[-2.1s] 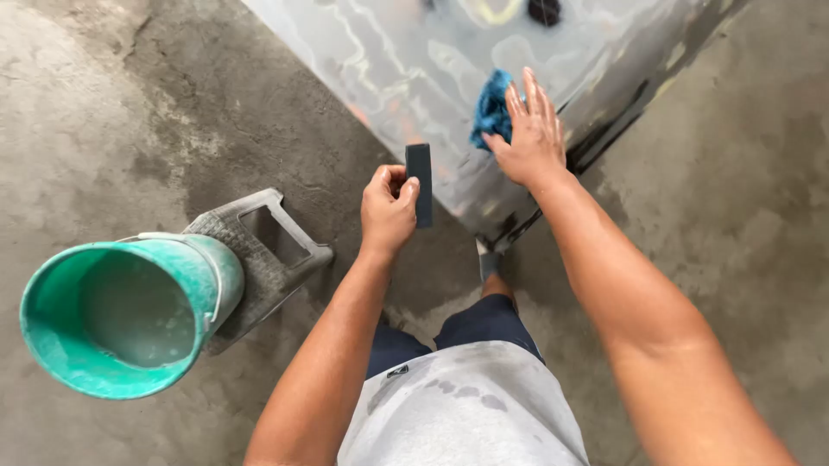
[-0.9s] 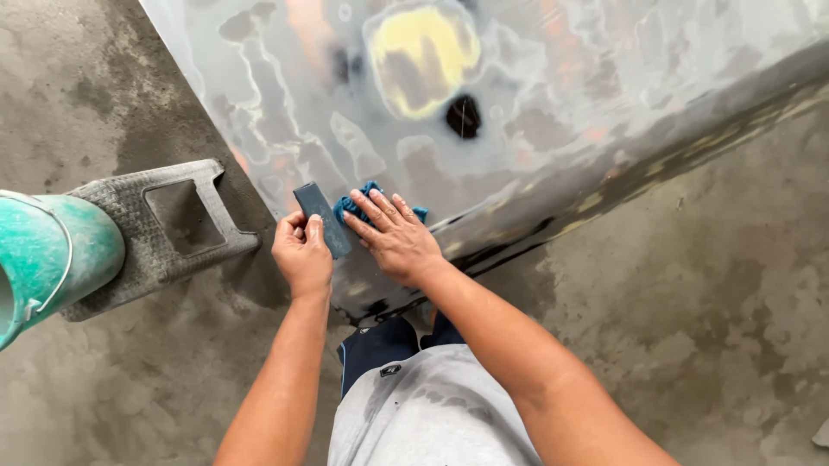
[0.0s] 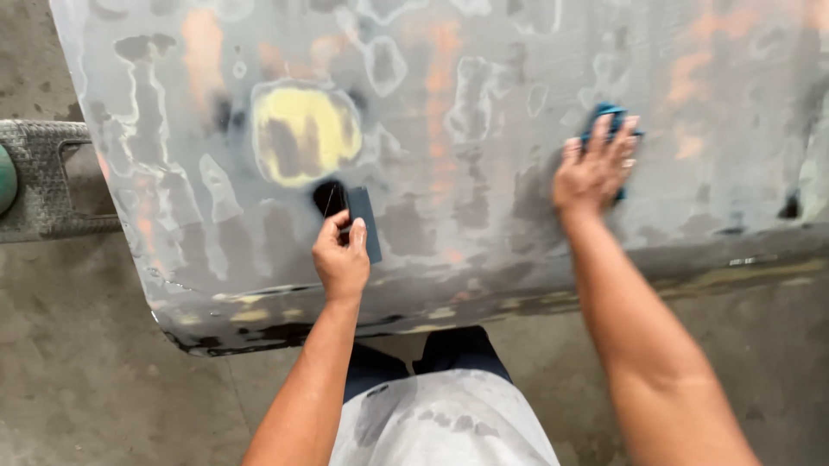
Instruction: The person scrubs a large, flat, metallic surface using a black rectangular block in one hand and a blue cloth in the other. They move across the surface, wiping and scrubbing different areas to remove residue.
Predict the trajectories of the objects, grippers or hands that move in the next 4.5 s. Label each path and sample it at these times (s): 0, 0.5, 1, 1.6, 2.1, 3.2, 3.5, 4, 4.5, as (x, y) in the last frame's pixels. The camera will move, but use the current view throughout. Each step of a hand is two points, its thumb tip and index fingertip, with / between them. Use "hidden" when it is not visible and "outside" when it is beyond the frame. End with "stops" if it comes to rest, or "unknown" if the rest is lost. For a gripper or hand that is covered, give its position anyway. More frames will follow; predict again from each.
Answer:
black rectangular sanding block: (364, 225) (366, 223) (361, 225) (439, 210) (506, 182) (387, 78) (514, 117) (532, 74) outside
blue cloth: (607, 146) (525, 224) (431, 185) (554, 112) (556, 104) (555, 103) (554, 98) (686, 8) (698, 1)
left hand: (359, 220)/(355, 214) (363, 219)/(358, 214) (359, 220)/(352, 215) (440, 227)/(443, 207) (500, 216)/(512, 186) (404, 111)/(390, 74) (501, 135)/(512, 105) (515, 109)/(535, 73) (531, 48)/(537, 7)
right hand: (569, 143)/(605, 115) (509, 247)/(502, 215) (406, 222)/(401, 182) (516, 133)/(531, 91) (521, 128)/(542, 87) (524, 130)/(547, 87) (536, 121)/(542, 82) (652, 39)/outside (661, 23)/outside

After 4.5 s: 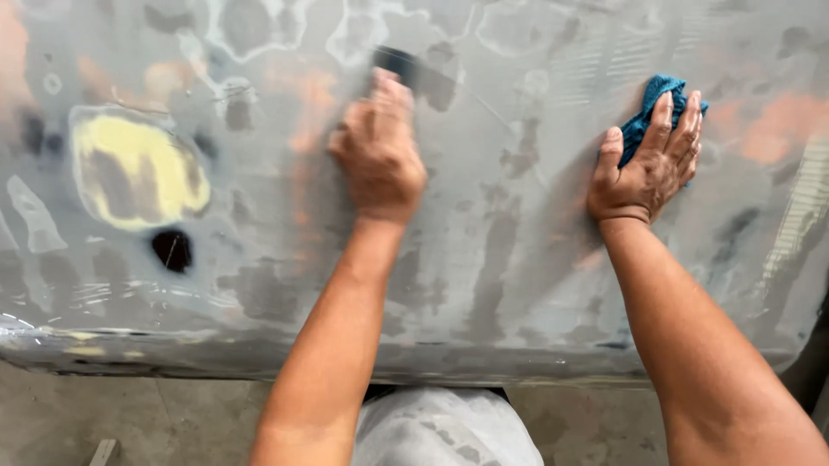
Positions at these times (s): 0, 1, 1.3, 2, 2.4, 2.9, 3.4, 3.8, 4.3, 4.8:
black rectangular sanding block: (390, 80) (510, 13) outside (559, 158) (492, 149) (512, 235) (524, 214) (549, 227) (484, 270) (486, 302)
blue cloth: (658, 118) (681, 112) (684, 113) (679, 119) (679, 126) (685, 123) (687, 116) (684, 111) (680, 120) (580, 266)
left hand: (440, 146)/(452, 102) (514, 65)/(514, 3) (505, 36)/outside (541, 187)/(568, 160) (481, 192)/(497, 151) (491, 261)/(499, 208) (509, 267)/(516, 203) (536, 289)/(554, 227) (479, 323)/(477, 259) (468, 357)/(477, 300)
right hand: (612, 132)/(667, 94) (628, 124)/(687, 83) (632, 123)/(688, 81) (627, 131)/(686, 89) (628, 137)/(684, 97) (632, 136)/(689, 95) (634, 131)/(690, 87) (631, 126)/(689, 83) (626, 132)/(683, 89) (544, 291)/(564, 248)

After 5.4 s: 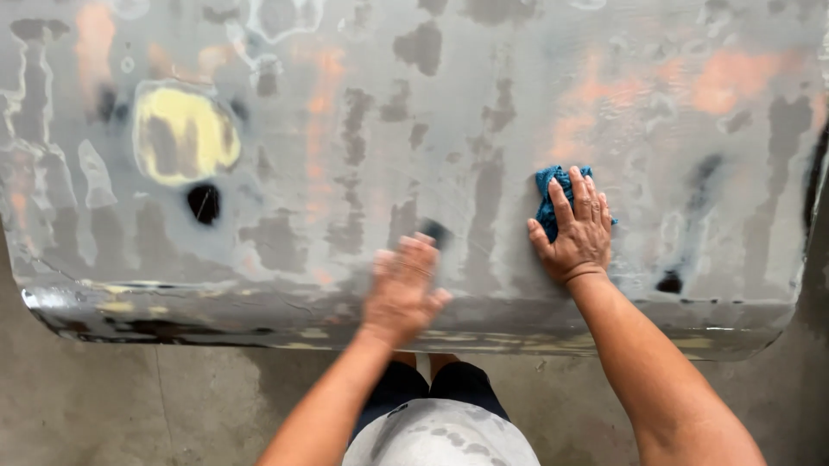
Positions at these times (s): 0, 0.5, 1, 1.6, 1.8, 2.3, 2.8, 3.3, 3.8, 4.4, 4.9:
black rectangular sanding block: (425, 243) (492, 279) (523, 296) (463, 228) (390, 186) (451, 137) (534, 159) (525, 169) (531, 162) (588, 100) (690, 56)
blue cloth: (566, 201) (559, 206) (559, 204) (562, 206) (564, 207) (571, 202) (574, 204) (564, 211) (422, 175) (407, 115) (398, 103)
left hand: (445, 295)/(427, 247) (504, 330)/(488, 279) (527, 341)/(514, 287) (482, 280)/(467, 229) (450, 214)/(404, 184) (491, 182)/(459, 139) (550, 189)/(527, 136) (497, 247)/(485, 219) (429, 176)/(385, 142) (427, 120)/(394, 80) (425, 112)/(393, 68)
right hand: (531, 225)/(552, 183) (526, 227)/(546, 184) (531, 225)/(546, 185) (539, 221)/(548, 186) (542, 220)/(551, 184) (545, 218)/(556, 181) (547, 220)/(563, 184) (548, 217)/(558, 194) (500, 182)/(534, 144) (582, 127)/(581, 97) (649, 79)/(657, 55)

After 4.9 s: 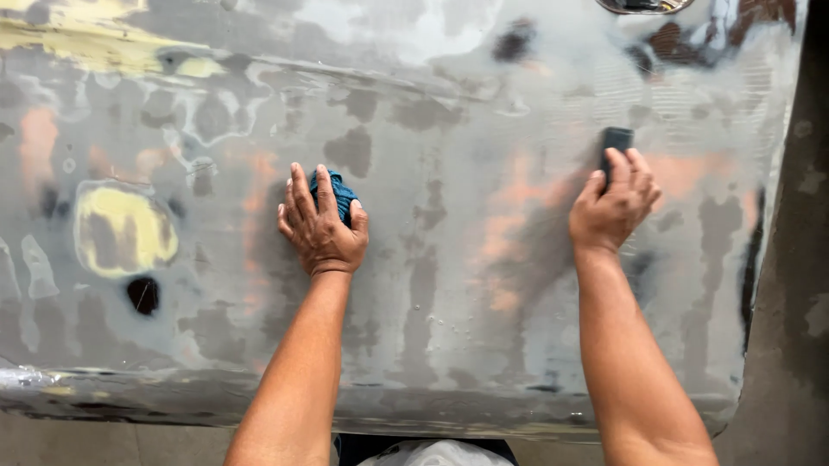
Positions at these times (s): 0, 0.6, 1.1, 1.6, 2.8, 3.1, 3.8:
black rectangular sanding block: (617, 158) (524, 119) (400, 122) (425, 117) (406, 263) (600, 162) (433, 277)
right hand: (579, 177)/(584, 154) (514, 140)/(520, 105) (411, 156)/(389, 123) (447, 149)/(420, 118) (429, 265)/(406, 258) (586, 167)/(596, 156) (468, 258)/(448, 247)

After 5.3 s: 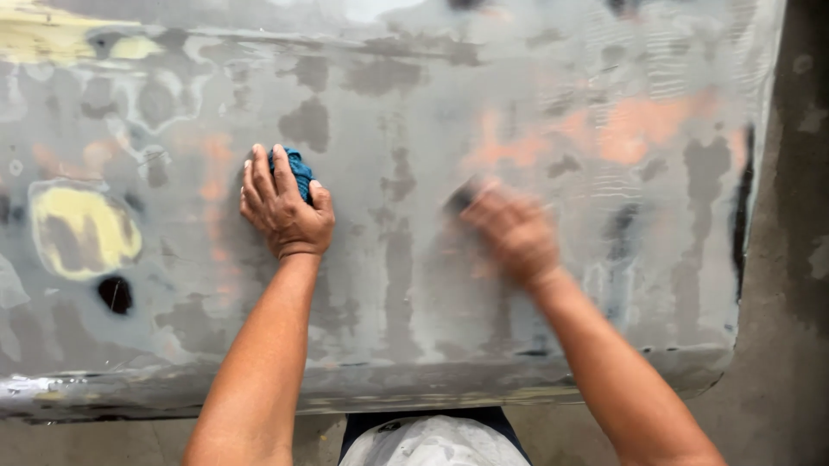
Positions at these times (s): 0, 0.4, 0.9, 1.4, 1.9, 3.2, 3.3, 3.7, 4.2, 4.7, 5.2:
black rectangular sanding block: (474, 207) (408, 312) (485, 256) (403, 310) (541, 269) (504, 312) (614, 246) (522, 290) (544, 222) (583, 146) (563, 116)
blue cloth: (290, 177) (285, 175) (465, 314) (316, 292) (312, 299) (398, 282) (405, 275) (396, 246) (400, 231) (391, 220) (391, 217)
left hand: (314, 186)/(274, 146) (308, 184)/(266, 146) (475, 342)/(478, 306) (334, 298)/(301, 275) (337, 302)/(305, 278) (422, 291)/(399, 262) (425, 284)/(399, 255) (419, 249)/(383, 222) (419, 241)/(388, 208) (414, 227)/(380, 195) (410, 224)/(377, 192)
right hand: (484, 226)/(468, 204) (437, 310)/(412, 301) (490, 273)/(485, 257) (425, 325)/(400, 311) (535, 277)/(536, 264) (525, 327)/(502, 312) (598, 259)/(596, 243) (545, 302)/(518, 291) (555, 237)/(540, 224) (588, 167)/(576, 150) (566, 140)/(554, 119)

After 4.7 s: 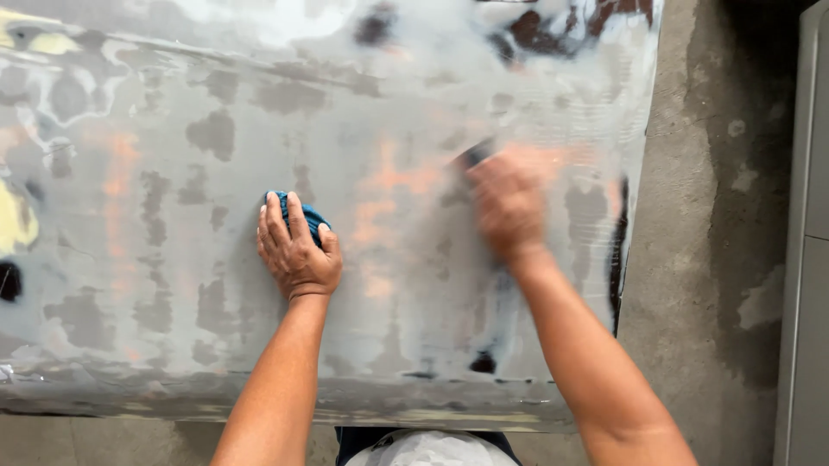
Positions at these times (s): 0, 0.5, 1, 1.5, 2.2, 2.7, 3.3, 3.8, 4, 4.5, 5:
black rectangular sanding block: (482, 167) (464, 137) (471, 99) (442, 92) (415, 240) (453, 237) (547, 179) (443, 324) (555, 275) (473, 371) (421, 384)
blue cloth: (299, 219) (300, 216) (294, 214) (290, 213) (291, 211) (294, 213) (296, 211) (292, 209) (316, 231) (311, 343) (319, 364)
left hand: (323, 228)/(290, 193) (319, 224)/(287, 191) (318, 222)/(284, 189) (315, 223)/(281, 187) (314, 223)/(283, 188) (316, 226)/(285, 191) (319, 220)/(287, 185) (317, 221)/(285, 187) (343, 244)/(314, 210) (327, 353)/(313, 321) (343, 377)/(326, 344)
right hand: (485, 187)/(475, 170) (467, 160)/(456, 139) (461, 124)/(457, 100) (426, 123)/(421, 97) (443, 251)/(412, 237) (482, 257)/(448, 240) (548, 196)/(544, 177) (467, 341)/(439, 322) (552, 292)/(552, 272) (478, 387)/(472, 367) (424, 403)/(416, 383)

